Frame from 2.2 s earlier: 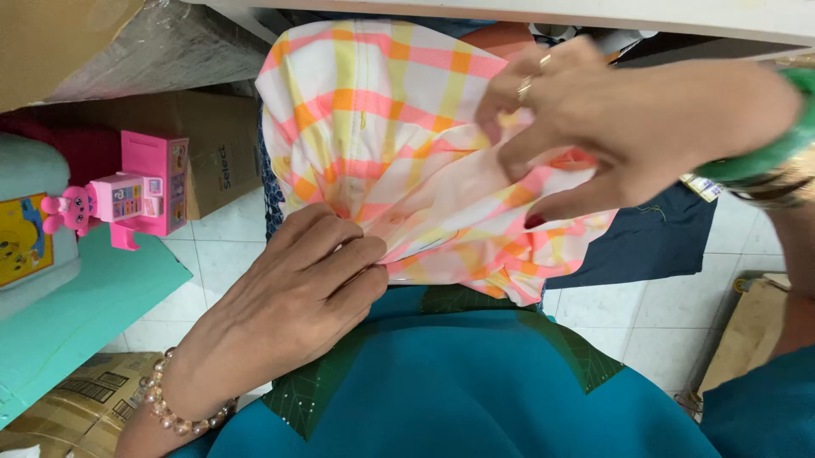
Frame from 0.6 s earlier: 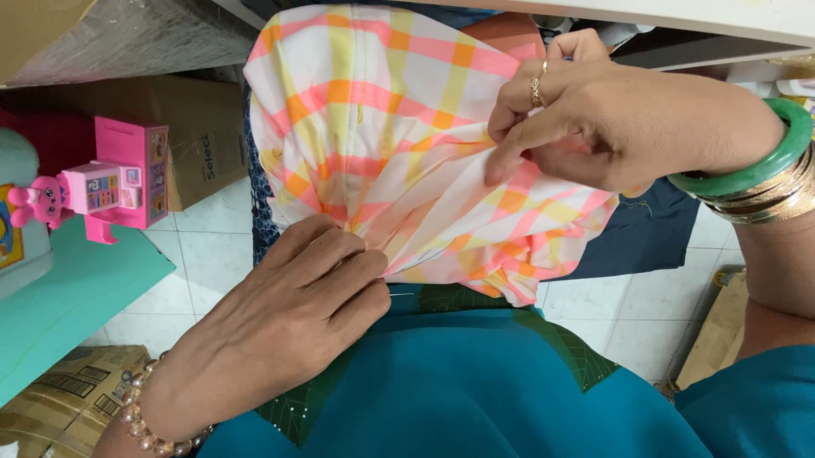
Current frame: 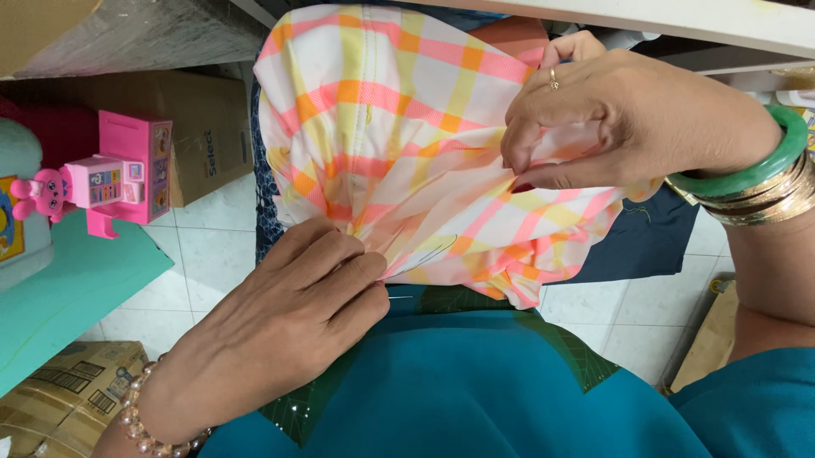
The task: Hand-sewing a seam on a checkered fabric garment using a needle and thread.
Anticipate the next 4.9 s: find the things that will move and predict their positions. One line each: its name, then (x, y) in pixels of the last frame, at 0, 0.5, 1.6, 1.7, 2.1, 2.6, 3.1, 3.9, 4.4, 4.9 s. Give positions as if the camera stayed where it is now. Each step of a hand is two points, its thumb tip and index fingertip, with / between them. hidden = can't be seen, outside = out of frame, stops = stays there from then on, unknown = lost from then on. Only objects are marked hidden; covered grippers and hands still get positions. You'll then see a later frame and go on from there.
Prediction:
pink, orange and yellow checkered garment: (430, 150) (422, 149) (410, 147) (414, 146) (428, 151) (429, 150) (430, 150) (438, 152) stops
sewing needle with dark thread: (399, 298) (404, 305) (401, 304) (401, 303) (396, 304) (382, 279) (376, 238) (486, 213) (458, 210) (477, 242)
left hand: (352, 326)/(363, 306) (352, 335)/(361, 317) (350, 336)/(359, 314) (349, 335)/(358, 313) (372, 312)/(365, 300) (358, 283)/(367, 271) (357, 243)/(358, 237) (459, 226)/(463, 211) (433, 225)/(440, 221) (448, 245)/(457, 234)
right hand: (531, 193)/(524, 176) (509, 232)/(471, 200) (509, 236)/(511, 218) (515, 228)/(510, 215) (510, 234)/(534, 192) (517, 206)/(553, 178) (510, 189)/(494, 177) (523, 174)/(511, 163) (509, 212)/(488, 186) (504, 202)/(482, 188)

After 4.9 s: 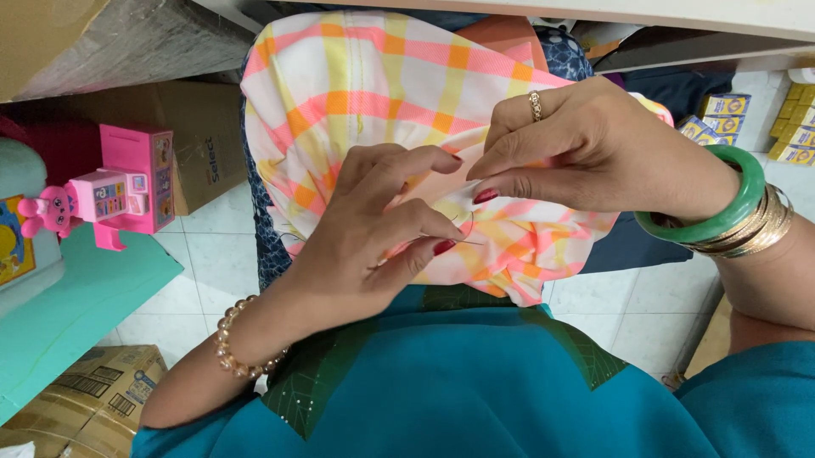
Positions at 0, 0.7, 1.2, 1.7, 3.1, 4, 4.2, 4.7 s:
sewing needle with dark thread: (469, 242) (450, 226) (429, 277) (438, 303) (438, 291) stops
left hand: (440, 245)/(447, 235) (422, 236)/(434, 229) (396, 286)/(403, 274) (407, 310)/(410, 299) (408, 300)/(413, 286) (408, 295)/(411, 284) (414, 300)/(416, 287) (415, 304)/(416, 288)
right hand: (495, 199)/(472, 185) (503, 219)/(484, 208) (510, 234)/(520, 201) (524, 273)/(522, 243) (584, 213)/(574, 213) (517, 258)/(529, 229) (518, 247)/(522, 226) (525, 258)/(537, 239)

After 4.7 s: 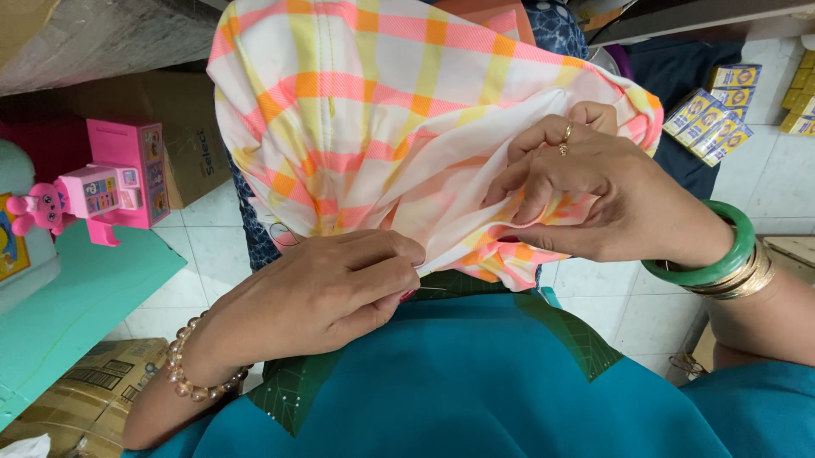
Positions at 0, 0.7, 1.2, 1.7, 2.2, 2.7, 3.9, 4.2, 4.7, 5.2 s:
sewing needle with dark thread: (430, 288) (427, 288) (428, 277) (435, 286) (438, 222) (438, 219) (439, 256) (437, 264) (420, 254) (424, 238)
left hand: (402, 301)/(403, 285) (398, 301)/(397, 287) (396, 295)/(397, 282) (400, 307)/(400, 294) (410, 243)/(407, 227) (412, 239)/(411, 224) (408, 284)/(406, 273) (408, 291)/(404, 281) (396, 262)/(395, 250) (395, 253)/(398, 242)
right hand: (517, 249)/(529, 229) (528, 238)/(551, 228) (504, 262)/(497, 229) (496, 264)/(489, 229) (506, 204)/(519, 176) (495, 204)/(480, 177) (512, 237)/(487, 223) (499, 226)/(484, 237) (504, 194)/(486, 183) (491, 191)/(531, 165)

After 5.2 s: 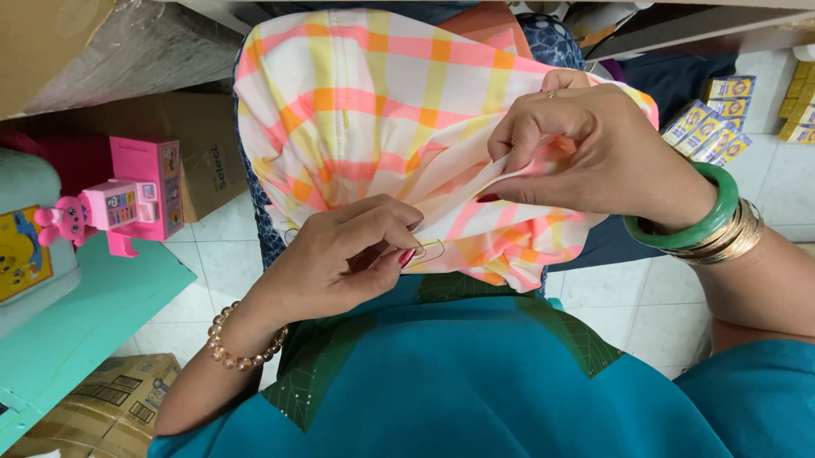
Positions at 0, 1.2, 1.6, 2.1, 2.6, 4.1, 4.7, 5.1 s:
sewing needle with dark thread: (425, 246) (437, 203) (441, 184) (465, 210) (465, 214) (481, 199) stops
left hand: (398, 261)/(401, 250) (410, 209)/(416, 211) (425, 195)/(414, 187) (446, 220)/(446, 206) (447, 227)/(432, 216) (465, 209)/(453, 196) (460, 203)/(450, 193) (458, 211)/(449, 198)
right hand: (489, 200)/(526, 176) (523, 161)/(516, 166) (521, 152)/(517, 157) (526, 139)/(531, 154) (546, 168)/(540, 167) (545, 144)/(532, 145) stops

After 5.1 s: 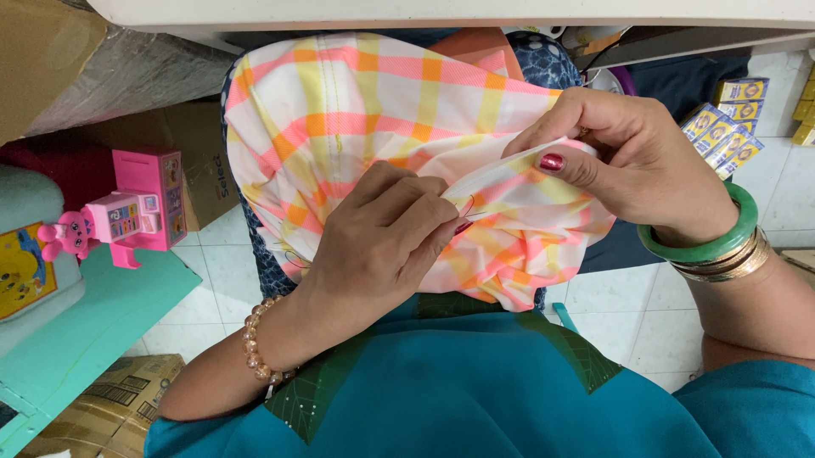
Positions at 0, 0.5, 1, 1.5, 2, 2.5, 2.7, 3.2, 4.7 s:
sewing needle with dark thread: (474, 214) (471, 202) (472, 188) (468, 194) (468, 185) (470, 192) (468, 192) (475, 215) (484, 240)
left hand: (456, 226)/(445, 214) (455, 213)/(443, 203) (460, 198)/(440, 194) (459, 203)/(440, 200) (458, 192)/(441, 190) (459, 201)/(449, 193) (459, 202)/(435, 209) (472, 237)/(444, 232) (510, 257)/(462, 249)
right hand: (548, 158)/(534, 157) (548, 162)/(538, 160) (548, 161)/(539, 159) (551, 158)/(538, 157) (544, 168)/(534, 163) (544, 166)/(531, 160) (543, 172)/(535, 170) (554, 179)/(550, 172) (537, 186)/(537, 182)

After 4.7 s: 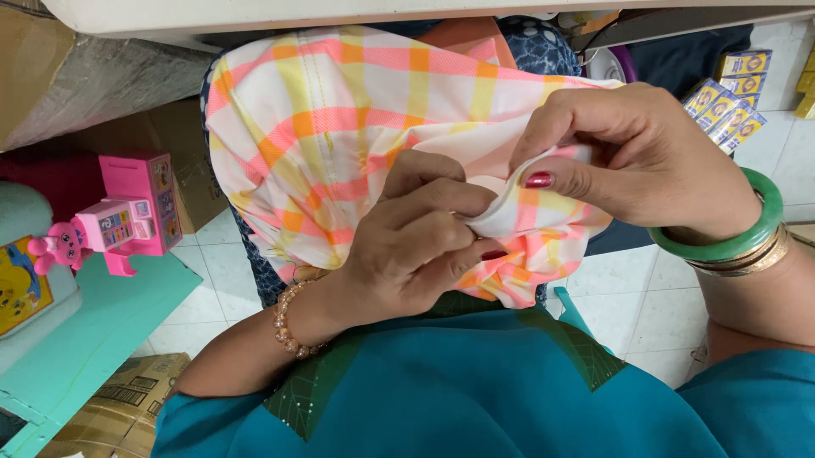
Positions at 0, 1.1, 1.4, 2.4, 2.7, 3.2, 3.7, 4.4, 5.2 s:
sewing needle with dark thread: (478, 238) (464, 191) (476, 188) (478, 227) (477, 212) (488, 203) (480, 216) (495, 180) (548, 165)
left hand: (505, 255)/(454, 249) (465, 199)/(440, 210) (484, 196)/(449, 219) (489, 244)/(455, 242) (479, 224)/(450, 228) (488, 215)/(467, 223) (488, 233)/(454, 234) (490, 211)/(461, 208) (430, 221)/(459, 168)
right hand: (532, 179)/(532, 175) (546, 180)/(547, 172) (532, 196)/(534, 186) (549, 182)/(543, 169) (539, 192)/(547, 173) (522, 216)/(524, 187) (547, 174)/(534, 166) (521, 183)/(519, 177) (560, 179)/(561, 173)

